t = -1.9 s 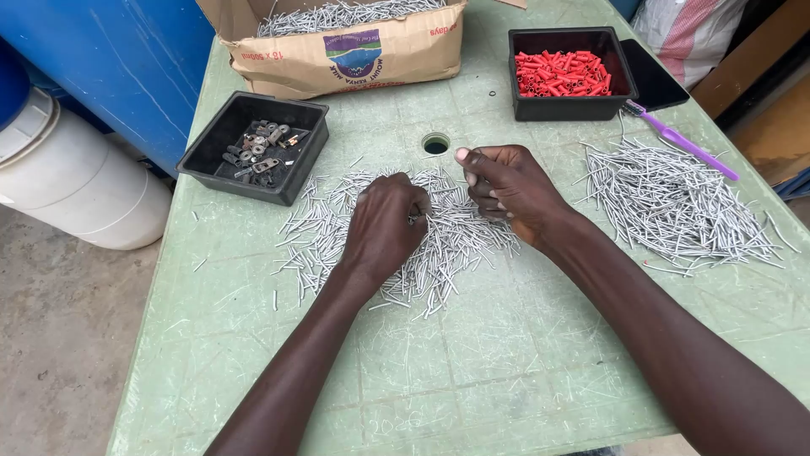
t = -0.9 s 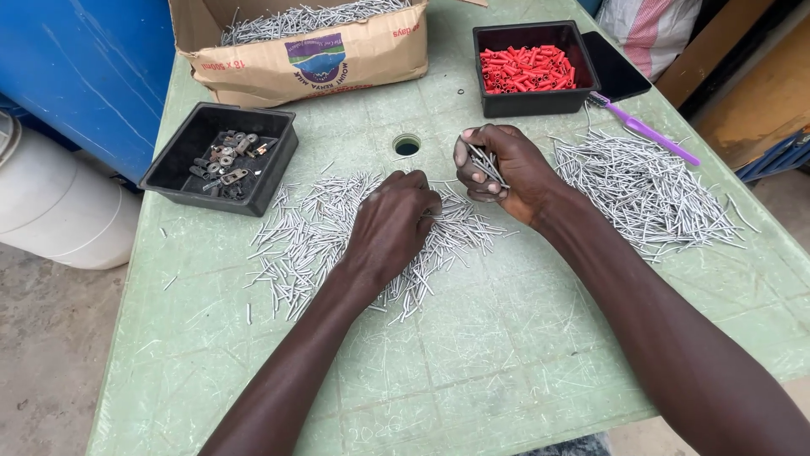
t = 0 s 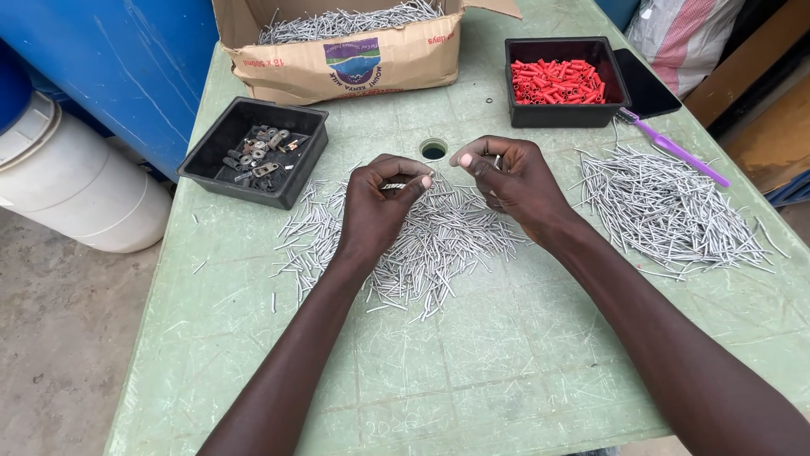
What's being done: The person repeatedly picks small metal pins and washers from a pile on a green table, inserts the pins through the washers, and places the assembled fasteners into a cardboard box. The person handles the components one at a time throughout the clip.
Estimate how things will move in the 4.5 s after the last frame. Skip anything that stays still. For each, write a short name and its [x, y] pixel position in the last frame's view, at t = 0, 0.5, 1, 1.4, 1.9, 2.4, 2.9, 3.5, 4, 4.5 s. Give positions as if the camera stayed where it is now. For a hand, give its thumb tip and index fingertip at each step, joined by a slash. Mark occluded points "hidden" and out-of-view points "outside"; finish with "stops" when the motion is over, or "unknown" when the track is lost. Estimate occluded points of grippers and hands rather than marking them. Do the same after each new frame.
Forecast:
bunch of grey metal pins: [497, 162] [485, 183] [498, 184] [493, 185] [486, 187] [483, 196] [481, 198] [448, 199] [484, 191] [476, 203]
left hand: [429, 180]/[433, 171] [447, 215]/[451, 195] [426, 246]/[435, 245] [423, 214]/[428, 207] [394, 261]/[392, 247] [393, 244]/[396, 245] [383, 214]/[394, 198] [418, 206]/[414, 173] [392, 274]/[393, 278] [396, 237]/[396, 239]
right hand: [461, 161]/[453, 164] [465, 151]/[462, 163] [479, 145]/[469, 165] [427, 199]/[429, 219] [477, 147]/[450, 165] [459, 167]/[448, 181] [454, 164]/[447, 184] [410, 190]/[404, 193] [470, 148]/[460, 171] [401, 217]/[413, 253]

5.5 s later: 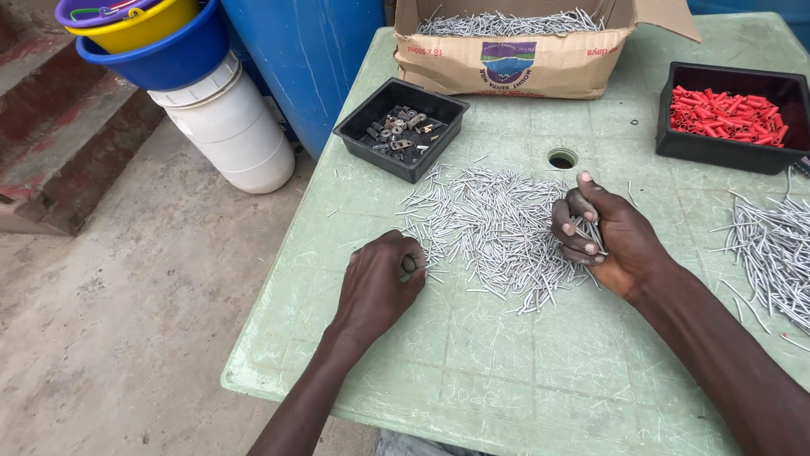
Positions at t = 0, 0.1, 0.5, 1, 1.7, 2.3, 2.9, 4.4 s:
bunch of grey metal pins: [589, 233] [577, 233] [518, 225] [562, 228] [565, 231] [563, 218] [572, 220] [552, 225]
left hand: [419, 275]/[421, 271] [423, 267]/[427, 265] [478, 237]/[481, 230] [414, 248]/[433, 234] [443, 242]/[440, 240] [510, 207]/[517, 202] [420, 276]/[440, 262] [510, 219]/[506, 181]
right hand: [576, 173]/[581, 216] [556, 183]/[553, 220] [483, 222]/[481, 226] [554, 185]/[534, 203] [539, 195]/[529, 210] [518, 203]/[514, 192] [569, 175]/[551, 193] [517, 213]/[502, 212]

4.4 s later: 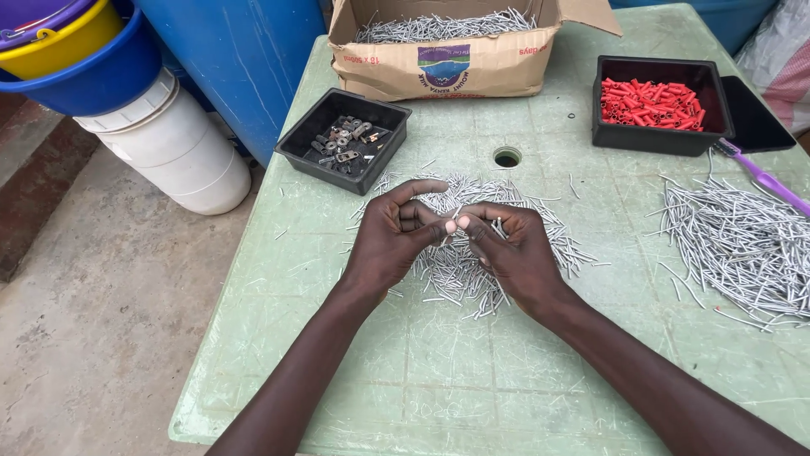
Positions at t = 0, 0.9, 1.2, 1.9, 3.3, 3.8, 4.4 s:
bunch of grey metal pins: [497, 228] [518, 226] hidden hidden hidden hidden hidden
left hand: [456, 226]/[450, 188] [384, 304]/[396, 292] [383, 292]/[394, 288] [470, 198]/[480, 194] [460, 245]/[471, 238] [466, 255]/[477, 244] [472, 303]/[463, 301]
right hand: [462, 219]/[450, 219] [502, 175]/[500, 207] [488, 185]/[509, 232] [476, 198]/[472, 225] [492, 147]/[490, 146] [502, 288]/[493, 283] [511, 270]/[507, 275]

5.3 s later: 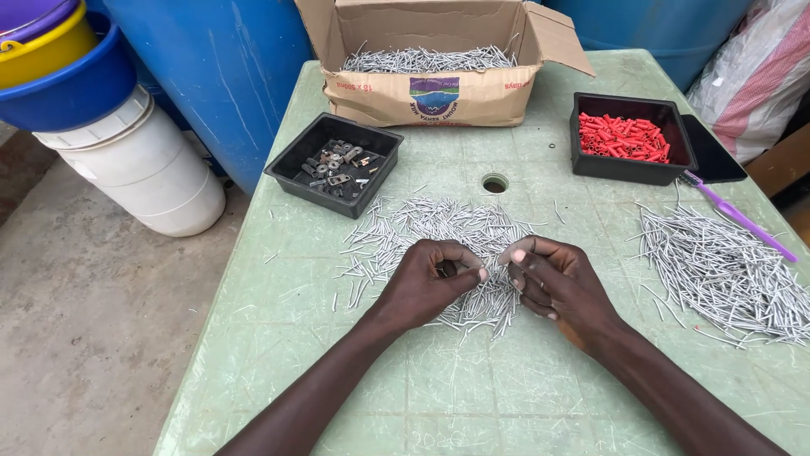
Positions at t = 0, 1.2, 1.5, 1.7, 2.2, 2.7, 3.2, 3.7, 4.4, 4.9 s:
bunch of grey metal pins: hidden [540, 294] [532, 299] [527, 302] [563, 280] [531, 277] [539, 271] [536, 262] [522, 284] [528, 279]
left hand: [482, 277]/[488, 273] [460, 244]/[479, 250] [487, 278]/[495, 284] [469, 320]/[464, 322] [464, 329]/[462, 330] [481, 272]/[485, 266] [495, 264]/[500, 263] [477, 262]/[486, 261] [459, 240]/[475, 228] [499, 264]/[506, 243]
right hand: [511, 259]/[499, 262] [503, 309]/[493, 310] [507, 325]/[503, 325] [510, 311]/[497, 299] [534, 245]/[549, 272] [485, 275]/[480, 261] [500, 261]/[495, 254] [499, 261]/[495, 262] [507, 261]/[495, 267] [509, 248]/[503, 250]

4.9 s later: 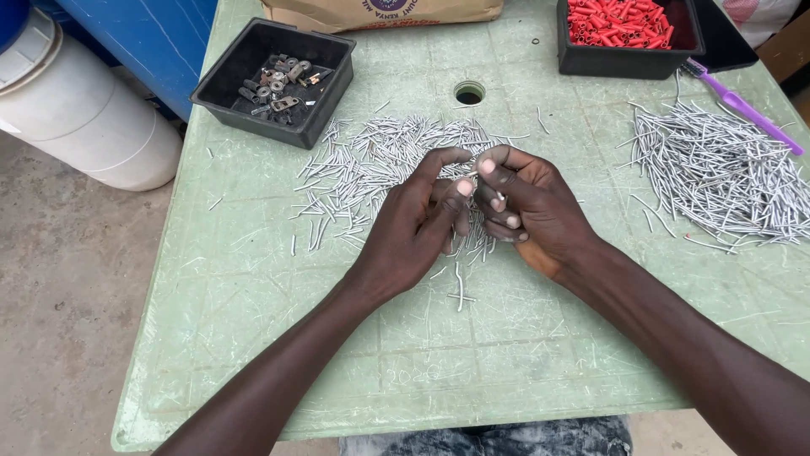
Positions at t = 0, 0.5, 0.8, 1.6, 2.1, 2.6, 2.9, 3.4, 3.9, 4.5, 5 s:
bunch of grey metal pins: [501, 200] hidden hidden hidden [506, 113] [533, 129] [541, 128] [545, 122] [518, 118] [539, 128] [525, 140]
left hand: [464, 186]/[474, 160] [457, 282]/[474, 280] [438, 172]/[447, 142] [466, 113]/[464, 111] [487, 133]/[477, 90] [464, 157]/[472, 151] [462, 145]/[470, 142] [464, 160]/[472, 156] [486, 123]/[490, 112] [474, 156]/[475, 151] [467, 117]/[463, 126]
right hand: [478, 167]/[473, 169] [511, 141]/[508, 162] [516, 203]/[510, 193] [495, 117]/[490, 121] [474, 103]/[473, 117] [517, 94]/[501, 106] [515, 93]/[499, 108] [528, 88]/[506, 104] [486, 108]/[483, 127] [504, 137]/[491, 141] [498, 147]/[500, 152]

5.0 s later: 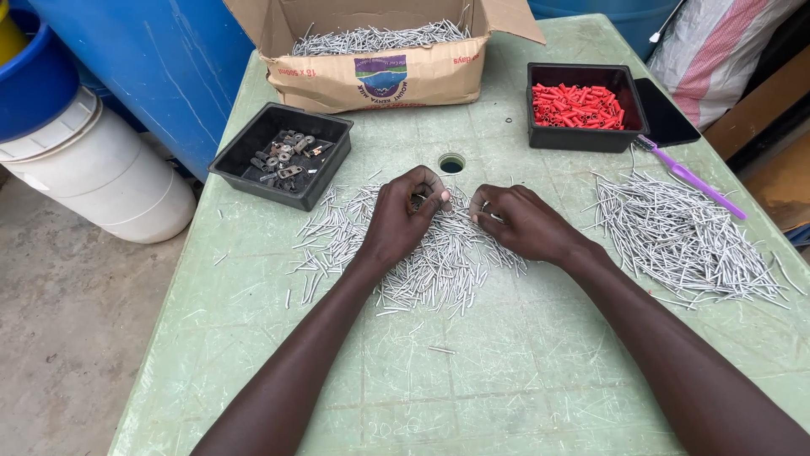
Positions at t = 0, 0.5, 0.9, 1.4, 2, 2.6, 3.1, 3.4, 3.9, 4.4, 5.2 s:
bunch of grey metal pins: [500, 211] [487, 222] [538, 185] hidden hidden [523, 185] [516, 207] [508, 206] [526, 183] [534, 182] [538, 188]
left hand: [448, 192]/[445, 199] [456, 179]/[456, 211] [452, 204]/[464, 198] [460, 206]/[473, 206] [461, 208]/[461, 210] [454, 208]/[458, 212] [464, 171]/[472, 161] [486, 169]/[494, 158] [464, 197]/[473, 186] [463, 221]/[468, 221] [471, 226]/[469, 226]
right hand: [477, 217]/[480, 220] [460, 192]/[460, 204] [543, 143]/[521, 162] [507, 176]/[497, 184] [483, 214]/[475, 214] [497, 191]/[490, 196] [498, 178]/[487, 186] [504, 174]/[486, 178] [518, 159]/[502, 162] [529, 160]/[509, 160] [533, 147]/[519, 168]

